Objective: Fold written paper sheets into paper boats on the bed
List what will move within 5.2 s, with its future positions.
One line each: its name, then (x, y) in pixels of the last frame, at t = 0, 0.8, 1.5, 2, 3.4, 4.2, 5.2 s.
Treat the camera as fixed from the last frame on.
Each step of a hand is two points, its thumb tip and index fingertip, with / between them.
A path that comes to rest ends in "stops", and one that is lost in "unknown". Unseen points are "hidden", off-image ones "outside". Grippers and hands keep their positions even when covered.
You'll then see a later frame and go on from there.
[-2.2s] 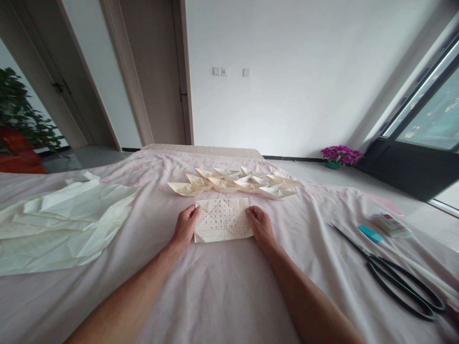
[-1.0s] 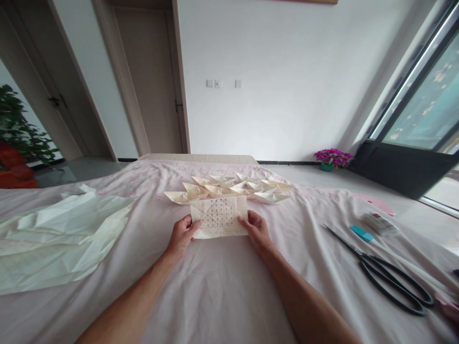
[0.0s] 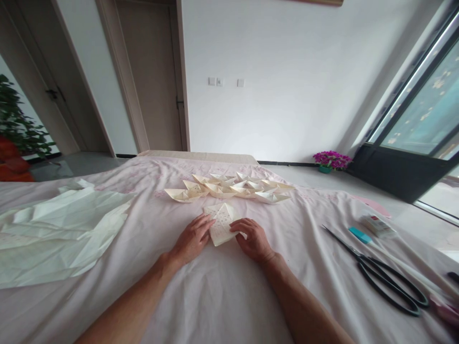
cream paper sheet with writing: (222, 225) (220, 218) (222, 221) (218, 221) (218, 217) (223, 250) (225, 255)
left hand: (206, 235)/(217, 223) (209, 224)/(207, 230) (210, 226)/(217, 217) (208, 228)/(206, 215) (207, 232)/(213, 230) (211, 235)/(214, 237) (211, 242)/(219, 234)
right hand: (241, 237)/(230, 233) (236, 224)/(234, 220) (233, 225)/(232, 209) (227, 231)/(233, 215) (227, 232)/(231, 238) (222, 223)/(220, 237) (233, 227)/(233, 226)

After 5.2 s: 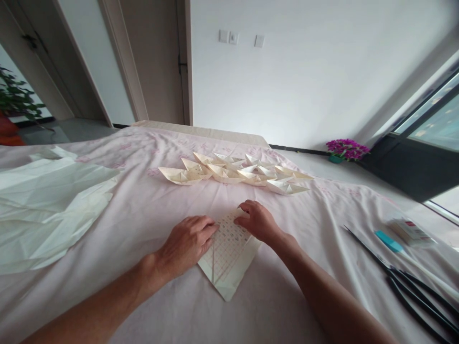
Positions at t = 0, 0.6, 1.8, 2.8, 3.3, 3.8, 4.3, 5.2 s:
left hand: (211, 238)/(222, 230) (209, 234)/(217, 229) (210, 234)/(216, 229) (210, 235)/(220, 227) (209, 235)/(220, 227) (209, 234)/(219, 226) (216, 241)/(231, 235) (228, 269)/(239, 242)
right hand: (240, 220)/(239, 219) (236, 229)/(221, 223) (230, 233)/(225, 230) (239, 232)/(235, 231) (238, 234)/(232, 232) (237, 237)/(235, 237) (236, 240)/(235, 238) (260, 239)/(246, 226)

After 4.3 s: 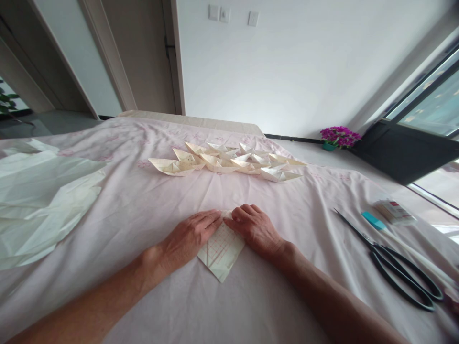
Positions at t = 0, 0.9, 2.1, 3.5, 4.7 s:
cream paper sheet with writing: (221, 247) (227, 242) (230, 223) (224, 210) (224, 208)
left hand: (210, 228)/(225, 222) (222, 253)/(233, 228) (199, 222)/(214, 218) (208, 218)/(207, 222) (213, 221)/(223, 218)
right hand: (230, 226)/(229, 225) (253, 225)/(240, 212) (223, 198)/(217, 187) (232, 218)/(238, 226) (235, 215)/(234, 204)

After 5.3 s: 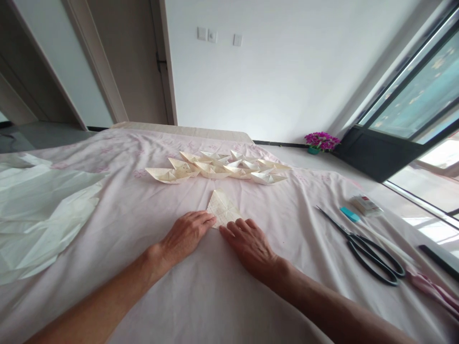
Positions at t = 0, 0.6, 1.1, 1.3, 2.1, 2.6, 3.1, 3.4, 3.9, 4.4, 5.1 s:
cream paper sheet with writing: (223, 211) (224, 213) (216, 219) (216, 219) (214, 220) (213, 221) (214, 221) (216, 221) (220, 219) (219, 218) (221, 221)
left hand: (208, 228)/(218, 222) (207, 230)/(217, 230) (218, 242)/(225, 233) (217, 245)/(226, 230) (216, 242)/(226, 229) (216, 242)/(226, 229) (214, 243)/(222, 231) (212, 241)/(217, 226) (215, 242)/(223, 220) (216, 244)/(225, 222) (206, 220)/(211, 220)
right hand: (230, 239)/(224, 234) (249, 218)/(246, 214) (233, 210)/(229, 202) (232, 211)/(228, 204) (226, 210)/(222, 207) (224, 212)/(222, 211) (224, 215)/(216, 214) (223, 216)/(217, 215) (238, 218)/(233, 216) (228, 228)/(219, 210) (233, 215)/(239, 214)

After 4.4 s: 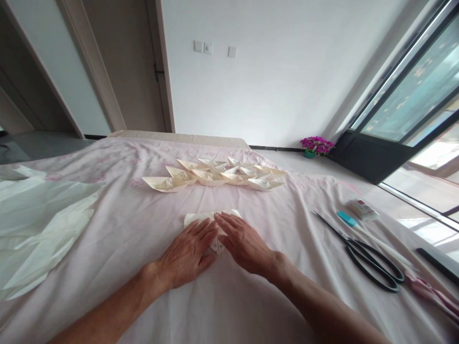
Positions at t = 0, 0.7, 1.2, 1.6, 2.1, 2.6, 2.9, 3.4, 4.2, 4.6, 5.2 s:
cream paper sheet with writing: (216, 227) (218, 230) (214, 233) (219, 206) (216, 224) (213, 222) (213, 224) (214, 224) (214, 223) (215, 222) (212, 224)
left hand: (214, 255)/(222, 232) (204, 230)/(208, 230) (201, 232)/(201, 221) (201, 209)/(200, 213) (200, 234)/(201, 235) (194, 224)/(190, 229) (193, 231)/(188, 233) (190, 228)/(187, 232) (191, 228)/(191, 227) (195, 234)/(203, 233) (196, 259)/(214, 241)
right hand: (225, 237)/(216, 219) (231, 223)/(236, 223) (230, 227)/(228, 216) (236, 203)/(233, 204) (236, 233)/(235, 234) (237, 224)/(240, 225) (236, 224)/(239, 224) (236, 223)/(239, 223) (237, 224)/(238, 219) (229, 238)/(216, 232) (232, 240)/(213, 233)

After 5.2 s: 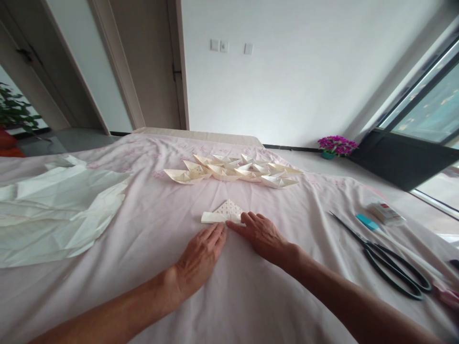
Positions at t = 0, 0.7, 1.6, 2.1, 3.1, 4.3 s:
left hand: (213, 243)/(228, 230) (216, 242)/(226, 227) (198, 217)/(200, 214) (201, 213)/(199, 217) (200, 213)/(197, 217) (196, 230)/(205, 227)
right hand: (245, 231)/(228, 222) (245, 230)/(227, 222) (247, 229)/(227, 224) (234, 230)/(222, 223) (229, 228)/(207, 221) (261, 235)/(244, 223)

